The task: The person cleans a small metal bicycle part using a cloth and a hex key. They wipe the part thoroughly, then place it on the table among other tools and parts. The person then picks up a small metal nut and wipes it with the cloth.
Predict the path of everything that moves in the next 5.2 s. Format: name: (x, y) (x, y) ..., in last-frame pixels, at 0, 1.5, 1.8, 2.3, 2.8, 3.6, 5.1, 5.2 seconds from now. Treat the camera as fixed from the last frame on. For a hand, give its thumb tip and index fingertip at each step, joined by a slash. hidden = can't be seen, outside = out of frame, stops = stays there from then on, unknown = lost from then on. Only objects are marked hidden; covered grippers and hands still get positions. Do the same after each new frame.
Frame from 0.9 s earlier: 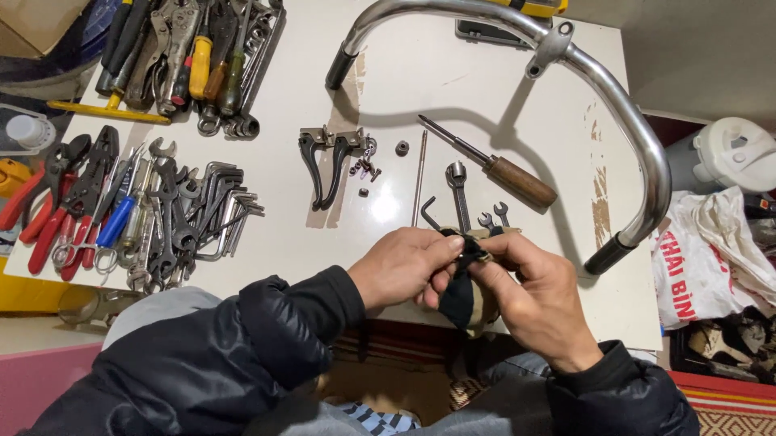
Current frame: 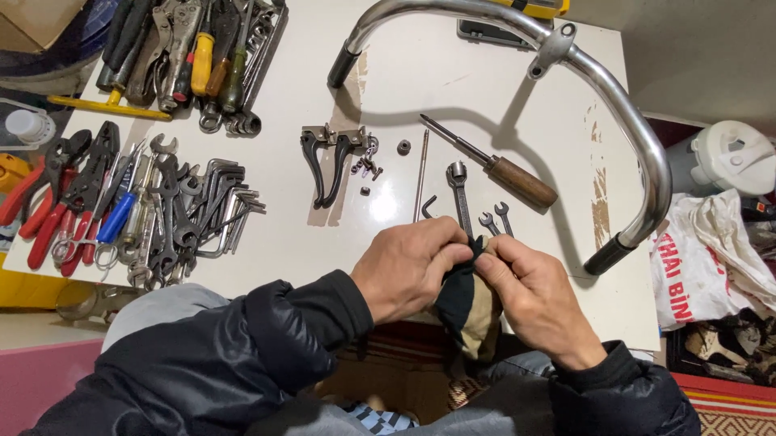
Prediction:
black and tan cloth: (468, 297) (484, 250) (473, 261) (474, 279) (466, 282) (457, 289) stops
small metal bicycle part: hidden (442, 229) (467, 239) hidden hidden (462, 249) (463, 247) hidden
left hand: (464, 249)/(456, 251) (446, 215)/(464, 215) (462, 239)/(458, 226) (466, 255)/(465, 242) (466, 257)/(456, 249) (459, 250)/(449, 281) (456, 237)/(437, 268) (458, 242)/(443, 266)
right hand: (480, 258)/(493, 283) (520, 233)/(506, 237) (496, 237)/(478, 225) (494, 249)/(487, 239) (484, 260)/(487, 245) (474, 270)/(471, 257) (467, 264)/(464, 246) (471, 264)/(470, 249)

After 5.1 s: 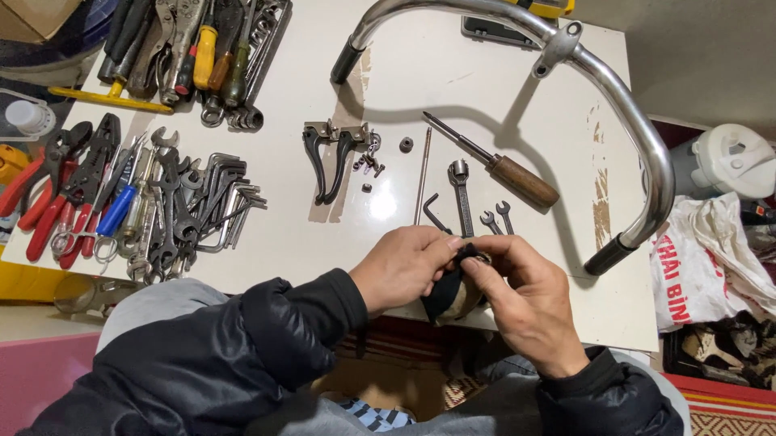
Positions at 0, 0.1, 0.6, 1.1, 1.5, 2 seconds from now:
left hand: (460, 237)/(440, 268) (462, 241)/(446, 265) (459, 235)/(443, 269) (463, 234)/(449, 266) (466, 247)/(460, 262) (460, 246)/(451, 270)
right hand: (470, 264)/(467, 246) (474, 264)/(473, 249) (475, 265)/(475, 255) (472, 263)/(472, 241) (487, 260)/(484, 235) (485, 261)/(482, 250)

